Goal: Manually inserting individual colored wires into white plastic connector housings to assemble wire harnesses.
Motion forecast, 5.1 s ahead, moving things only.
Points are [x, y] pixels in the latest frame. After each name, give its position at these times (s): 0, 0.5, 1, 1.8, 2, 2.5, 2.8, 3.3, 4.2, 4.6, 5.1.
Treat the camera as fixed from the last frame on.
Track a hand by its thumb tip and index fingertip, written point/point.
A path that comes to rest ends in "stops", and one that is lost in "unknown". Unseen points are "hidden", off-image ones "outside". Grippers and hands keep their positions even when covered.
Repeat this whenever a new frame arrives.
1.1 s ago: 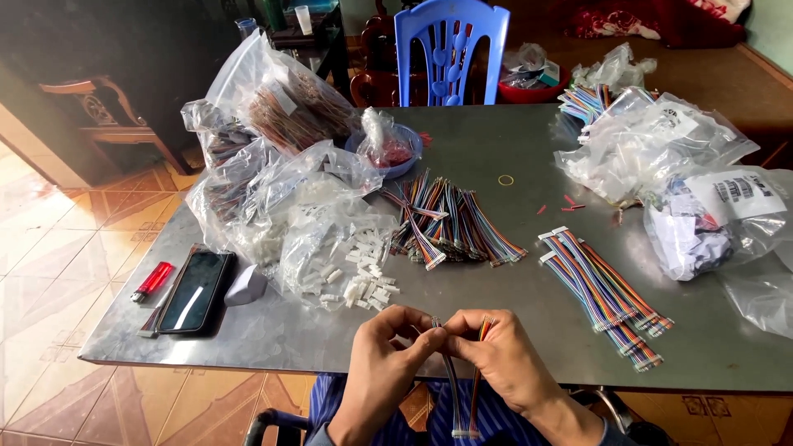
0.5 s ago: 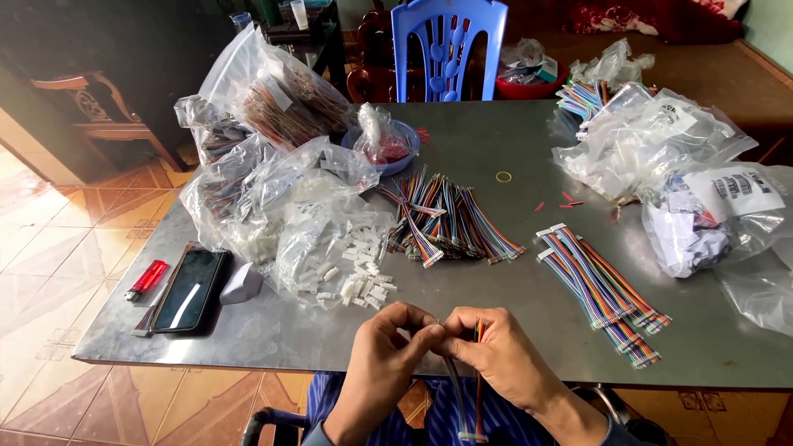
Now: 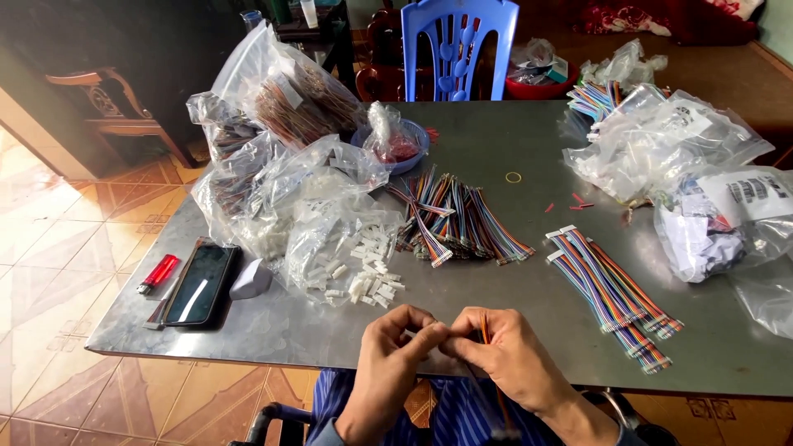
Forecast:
multicolored ribbon wire harness: [487, 389] [505, 361] [474, 302] [466, 314] [468, 317] [511, 366] [464, 320] [466, 317] [464, 315] [454, 318] [479, 313]
white plastic connector housing: hidden hidden [428, 289] [447, 314] [452, 318] [447, 319] [446, 318] [445, 316] [448, 314] [446, 308] [477, 247]
left hand: [446, 327]/[436, 340] [403, 292]/[406, 285] [427, 296]/[426, 290] [445, 315]/[451, 308] [445, 320]/[454, 309] [445, 326]/[452, 312] [441, 326]/[450, 312] [441, 325]/[449, 310] [440, 312]/[450, 313] [442, 311]/[448, 329] [486, 365]/[481, 374]
right hand: [441, 338]/[458, 356] [460, 320]/[464, 326] [467, 310]/[465, 321] [459, 322]/[460, 338] [461, 326]/[467, 344] [457, 329]/[472, 344] [453, 329]/[466, 344] [454, 327]/[460, 341] [455, 322]/[456, 337] [446, 321]/[445, 336] [479, 271]/[464, 275]

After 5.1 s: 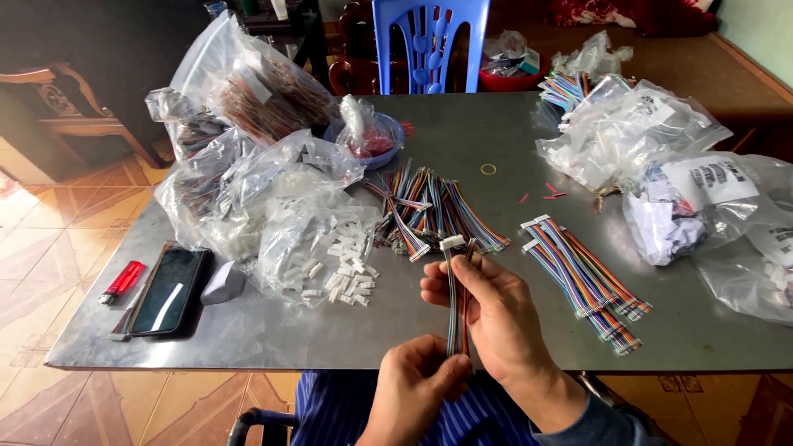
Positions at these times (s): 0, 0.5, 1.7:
multicolored ribbon wire harness: [456, 307] [429, 283] [459, 389]
white plastic connector housing: [452, 242] [419, 223] hidden
left hand: [465, 358]/[460, 368] [438, 342]/[429, 355] [432, 325]/[424, 327]
right hand: [455, 265]/[440, 270] [428, 332]/[424, 329] [422, 344]/[439, 351]

